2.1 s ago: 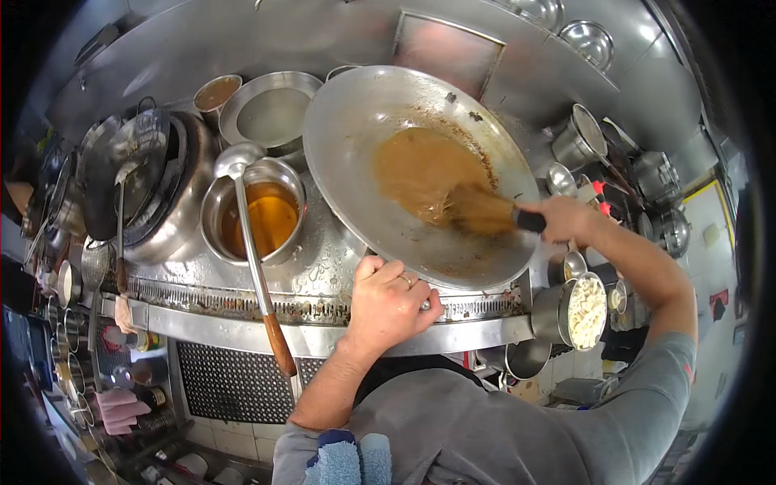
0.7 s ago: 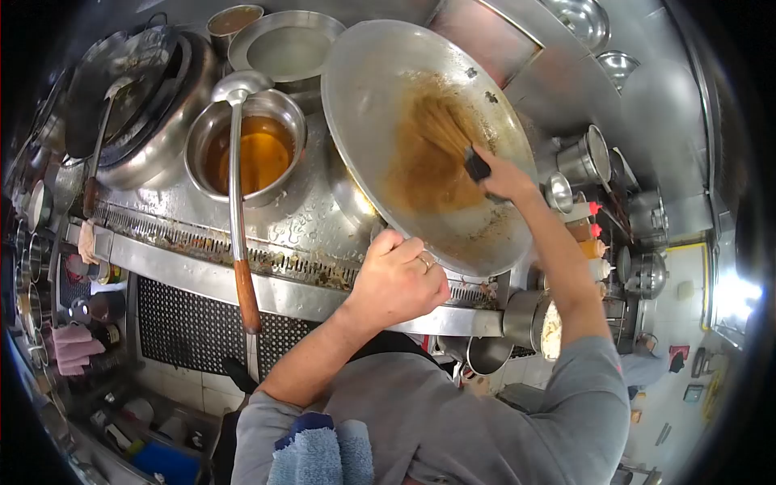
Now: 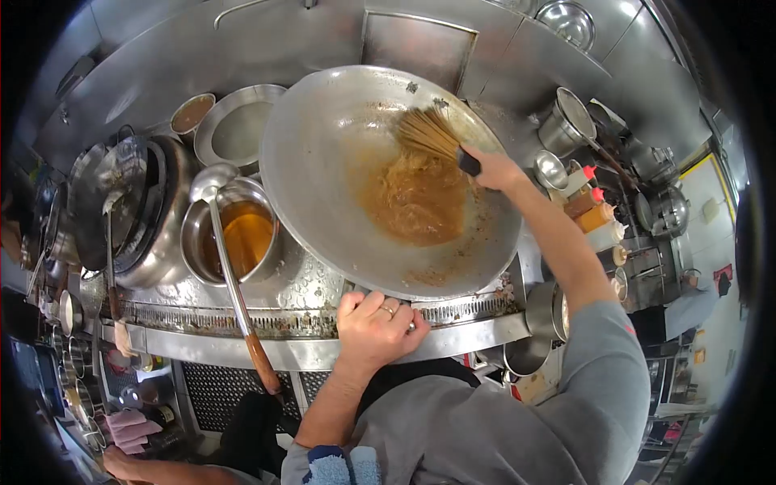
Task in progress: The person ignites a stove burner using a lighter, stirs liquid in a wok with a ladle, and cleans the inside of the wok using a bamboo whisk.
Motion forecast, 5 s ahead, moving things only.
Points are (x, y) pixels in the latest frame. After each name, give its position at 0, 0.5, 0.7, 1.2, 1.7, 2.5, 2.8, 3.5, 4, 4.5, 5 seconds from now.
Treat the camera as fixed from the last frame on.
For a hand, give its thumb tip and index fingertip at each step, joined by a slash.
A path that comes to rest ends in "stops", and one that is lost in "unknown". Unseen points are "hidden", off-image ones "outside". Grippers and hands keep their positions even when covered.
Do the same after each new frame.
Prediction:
large steel wok: (390, 182) (413, 179) (419, 180) (415, 180) (402, 180) (387, 191) (388, 191) (387, 192) (400, 188) (404, 188) (387, 182)
bamboo whisk with dark handle: (439, 141) (386, 130) (367, 187) (496, 183) (379, 185) (408, 173) (479, 214) (442, 223) (399, 132) (433, 243) (402, 138)
left hand: (410, 311)/(398, 327) (411, 312)/(403, 327) (413, 310)/(405, 326) (422, 328)/(399, 324) (476, 320)/(463, 319) (487, 332)/(484, 324) (489, 327)/(483, 324) (489, 323)/(482, 323) (497, 321)/(486, 320) (499, 318)/(489, 315) (502, 301)/(500, 288)
right hand: (475, 181)/(458, 142) (413, 179)/(404, 134) (415, 238)/(391, 187) (544, 212)/(516, 180) (427, 232)/(404, 185) (445, 215)/(427, 169) (535, 241)/(503, 202) (502, 256)/(464, 214) (423, 177)/(415, 142) (498, 275)/(457, 235) (425, 185)/(418, 152)

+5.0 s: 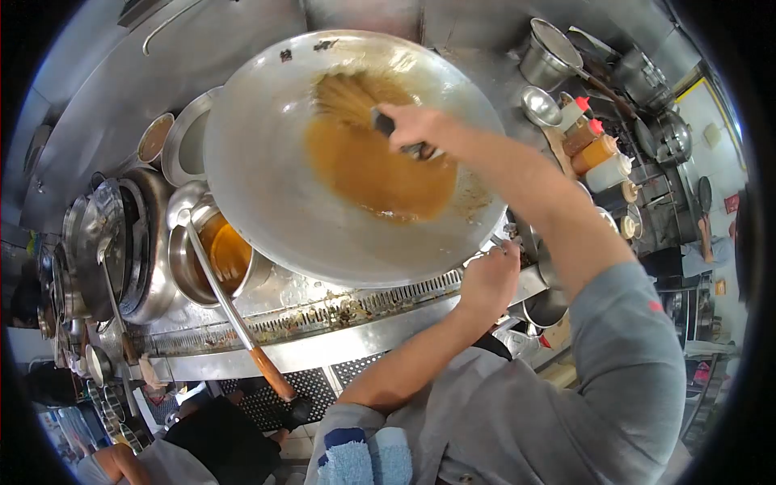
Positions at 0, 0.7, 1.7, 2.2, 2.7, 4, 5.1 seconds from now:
large steel wok: (355, 159) (345, 159) (334, 157) (331, 147) (330, 145) (405, 148) (426, 171)
bamboo whisk with dark handle: (361, 107) (459, 158) (420, 211) (375, 105) (386, 199) (516, 180) (522, 220)
left hand: (507, 266)/(503, 251) (523, 222)/(512, 202) (507, 222)/(506, 218) (494, 226)/(486, 208) (496, 225)/(490, 210) (452, 278)/(444, 264) (299, 271)/(278, 279)
right hand: (397, 152)/(384, 117) (528, 180)/(488, 147) (497, 231)/(443, 192) (414, 142)/(405, 118) (461, 226)/(415, 192) (575, 223)/(540, 167) (554, 286)/(542, 223)

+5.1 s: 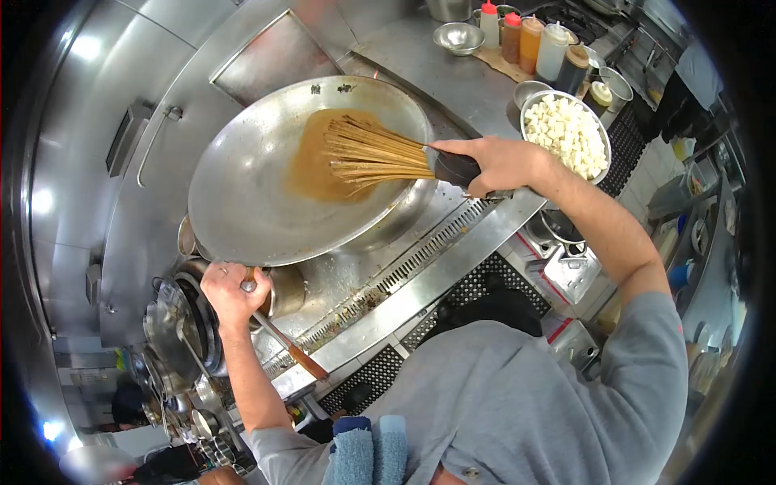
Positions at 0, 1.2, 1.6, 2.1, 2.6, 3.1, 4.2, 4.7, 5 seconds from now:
large steel wok: (313, 171) (319, 168) (336, 163) (341, 159) (336, 159) (301, 173) (272, 184) (280, 130) (312, 97)
bamboo whisk with dark handle: (403, 158) (403, 154) (417, 127) (409, 101) (408, 100) (389, 99) (388, 110) (388, 99) (398, 89)
left hand: (257, 273)/(246, 282) (272, 279)/(262, 294) (322, 272)/(311, 287) (364, 246)/(354, 261) (367, 246)/(354, 260) (374, 249)/(368, 254) (337, 234)/(328, 245) (306, 216)/(298, 230) (287, 199)/(276, 216)
right hand: (478, 196)/(435, 147) (481, 175)/(431, 138) (481, 149)/(437, 117) (454, 135)/(426, 97) (443, 142)/(432, 115) (453, 137)/(420, 99) (464, 112)/(414, 93) (467, 111)/(421, 81) (469, 114)/(427, 83)

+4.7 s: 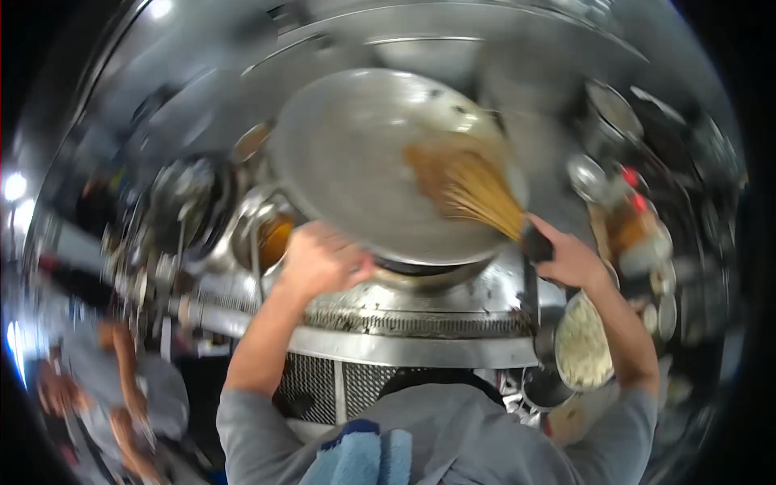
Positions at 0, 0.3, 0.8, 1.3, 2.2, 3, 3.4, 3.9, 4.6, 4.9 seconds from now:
large steel wok: (398, 167) (444, 162) (464, 158) (462, 154) (468, 144) (471, 142) (478, 138) (488, 135) (497, 131) (506, 132)
bamboo whisk with dark handle: (497, 206) (511, 207) (523, 202) (521, 201) (523, 195) (525, 193) (526, 190) (529, 189) (536, 189) (539, 190)
left hand: (362, 255)/(348, 261) (359, 235)/(340, 245) (368, 212)/(350, 218) (363, 203)/(345, 205) (366, 174)/(350, 174) (370, 169)/(352, 168) (385, 160)/(368, 156) (399, 147)/(380, 145) (418, 137)/(399, 132) (434, 133)/(412, 127)
right hand: (543, 270)/(533, 214) (542, 274)/(536, 219) (548, 269)/(542, 212) (545, 270)/(541, 214) (546, 264)/(543, 208) (550, 258)/(543, 202) (552, 255)/(544, 201) (554, 254)/(545, 203) stops

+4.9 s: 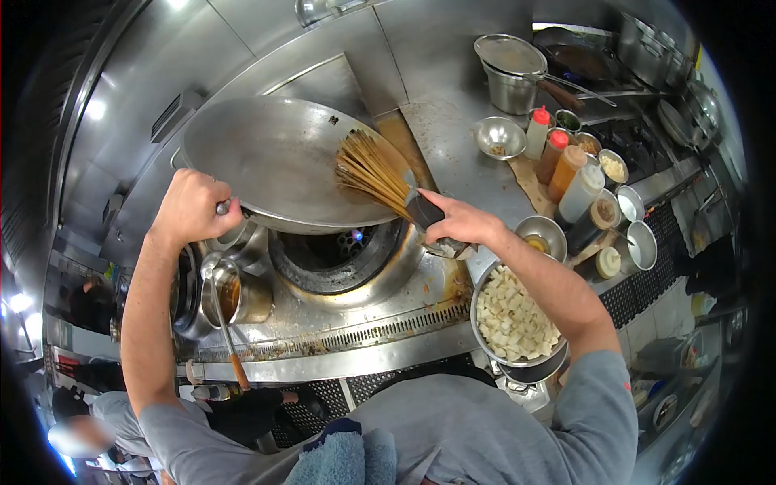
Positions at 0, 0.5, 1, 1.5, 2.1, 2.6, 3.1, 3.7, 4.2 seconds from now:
large steel wok: (298, 164) (297, 159) (298, 155) (306, 149) (316, 144) (321, 139) (321, 136) (289, 192) (311, 226)
bamboo whisk with dark handle: (392, 186) (398, 184) (407, 183) (417, 190) (426, 195) (426, 198) (424, 203) (383, 190) (378, 203)
left hand: (230, 203)/(215, 207) (237, 191)/(221, 192) (240, 185)/(227, 184) (250, 174)/(232, 171) (261, 159)/(243, 155) (273, 154)/(250, 149) (280, 168)/(258, 159) (246, 273)/(235, 283) (311, 327)/(305, 340)
right hand: (429, 239)/(419, 192) (427, 235)/(417, 197) (414, 240)/(423, 204) (412, 237)/(421, 211) (408, 241)/(418, 220) (410, 247)/(419, 225) (407, 252)/(417, 225) (403, 252)/(414, 198) (417, 249)/(410, 199)

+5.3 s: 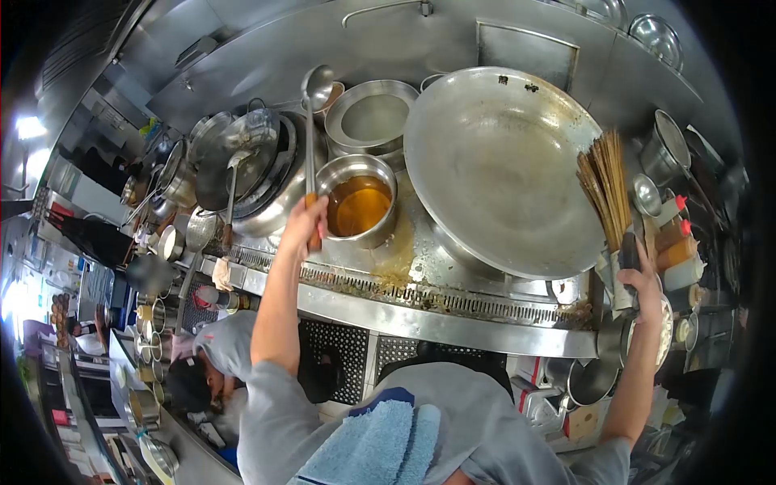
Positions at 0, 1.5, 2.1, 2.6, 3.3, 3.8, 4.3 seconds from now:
bamboo whisk with dark handle: (614, 206) (604, 217) (633, 204) (625, 195) (648, 280) (641, 254) (642, 205)
steel ladle with wooden handle: (310, 158) (337, 143) (415, 162) (489, 253) (465, 255) (474, 252) (472, 253)
left hand: (327, 201)/(322, 207) (319, 142)/(333, 146) (412, 188)/(459, 194) (494, 313)/(492, 297) (461, 288)/(464, 282) (455, 283)/(475, 282) (470, 275)/(476, 276)
right hand: (627, 275)/(627, 236) (613, 293)/(616, 251) (649, 261)/(642, 221) (645, 245)/(636, 206) (644, 285)/(648, 249) (645, 312)/(656, 270) (651, 256)/(657, 222)

